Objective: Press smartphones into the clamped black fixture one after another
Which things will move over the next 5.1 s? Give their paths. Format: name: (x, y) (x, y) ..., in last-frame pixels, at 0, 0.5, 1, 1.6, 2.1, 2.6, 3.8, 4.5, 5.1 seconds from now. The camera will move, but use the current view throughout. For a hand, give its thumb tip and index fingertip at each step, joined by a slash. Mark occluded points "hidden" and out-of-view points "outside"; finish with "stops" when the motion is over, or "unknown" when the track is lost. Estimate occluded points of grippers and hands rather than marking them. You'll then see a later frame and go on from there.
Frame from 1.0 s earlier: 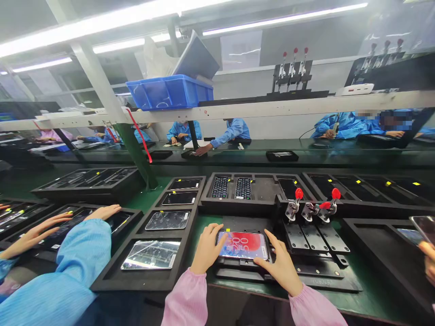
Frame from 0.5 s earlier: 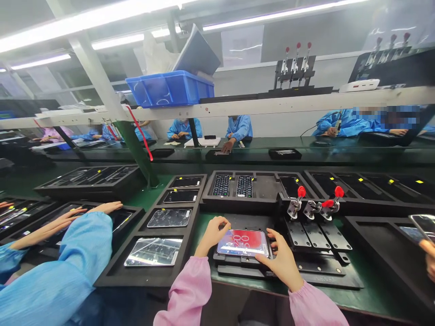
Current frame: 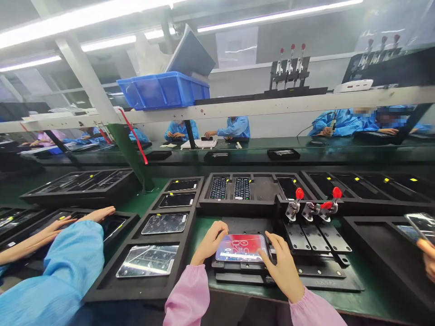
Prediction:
smartphone with yellow tab: (241, 248) (242, 246) (273, 244) (272, 246) (269, 248) (271, 252) (271, 245) stops
black sliding fixture tray: (240, 265) (241, 264) (278, 261) (272, 264) (269, 263) (270, 268) (273, 262) stops
red-handled toggle clamp lever: (299, 195) (299, 195) (299, 195) (299, 195) (299, 195) (299, 195) (299, 193) (293, 217) (295, 220)
left hand: (227, 230)/(228, 237) (220, 228)/(225, 224) (236, 231)/(242, 223) (244, 242)/(235, 231) (239, 240)/(234, 232) (237, 240)/(233, 232) (248, 243)/(247, 229) (247, 241)/(252, 228) (250, 239)/(253, 223)
right hand: (263, 251)/(265, 233) (246, 251)/(242, 250) (247, 256)/(247, 247) (279, 272)/(285, 255) (291, 270)/(299, 258) (282, 258)/(296, 252) (297, 208)/(298, 192) (277, 242)/(289, 219) (307, 266)/(302, 252)

